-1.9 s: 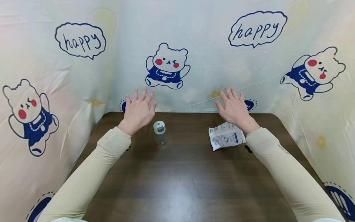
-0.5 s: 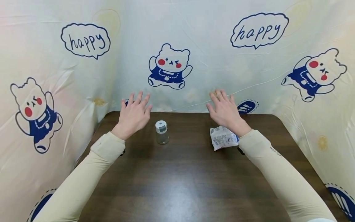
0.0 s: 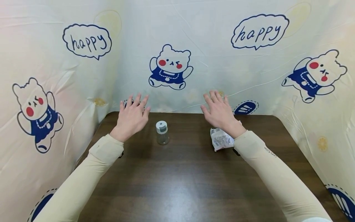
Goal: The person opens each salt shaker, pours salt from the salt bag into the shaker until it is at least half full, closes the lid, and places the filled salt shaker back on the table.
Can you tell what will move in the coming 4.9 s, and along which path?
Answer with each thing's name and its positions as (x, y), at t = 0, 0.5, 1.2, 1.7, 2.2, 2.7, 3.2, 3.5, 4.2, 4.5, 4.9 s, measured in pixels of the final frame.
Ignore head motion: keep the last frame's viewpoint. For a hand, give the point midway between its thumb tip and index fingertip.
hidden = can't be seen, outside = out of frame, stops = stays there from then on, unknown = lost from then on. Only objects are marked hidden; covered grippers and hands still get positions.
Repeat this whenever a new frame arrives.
left hand: (143, 102) (141, 106) (139, 111) (140, 119) (141, 123) (145, 130) (153, 134) (156, 135) stops
right hand: (198, 100) (191, 102) (184, 107) (180, 111) (174, 115) (168, 120) (161, 124) (158, 126) stops

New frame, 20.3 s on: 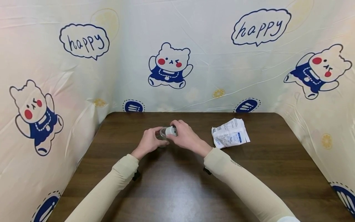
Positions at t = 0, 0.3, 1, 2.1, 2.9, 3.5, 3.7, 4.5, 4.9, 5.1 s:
pale blue salt shaker lid: (171, 131) (174, 133) (180, 139) (188, 146) (192, 148) (196, 150) (197, 151) (203, 153) (205, 154) (206, 155)
left hand: (162, 136) (162, 136) (161, 136) (160, 136) (160, 136) (160, 136) (160, 136) (159, 135) (151, 136) (150, 140)
right hand: (163, 131) (166, 132) (172, 139) (180, 146) (183, 148) (187, 150) (188, 151) (194, 152) (197, 154) (197, 154)

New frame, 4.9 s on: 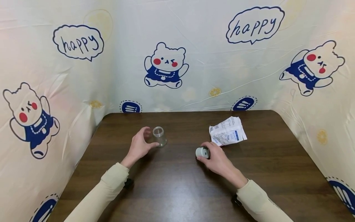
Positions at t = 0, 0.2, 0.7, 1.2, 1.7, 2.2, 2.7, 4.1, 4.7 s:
pale blue salt shaker lid: (202, 153) (203, 153) (206, 155) (211, 158) (216, 160) (220, 162) (221, 164) stops
left hand: (149, 136) (147, 140) (155, 146) (165, 149) (169, 150) (170, 149) (170, 148) (174, 148) (175, 148)
right hand: (194, 152) (195, 153) (198, 155) (203, 158) (208, 160) (212, 161) (214, 163) (218, 152) (239, 131)

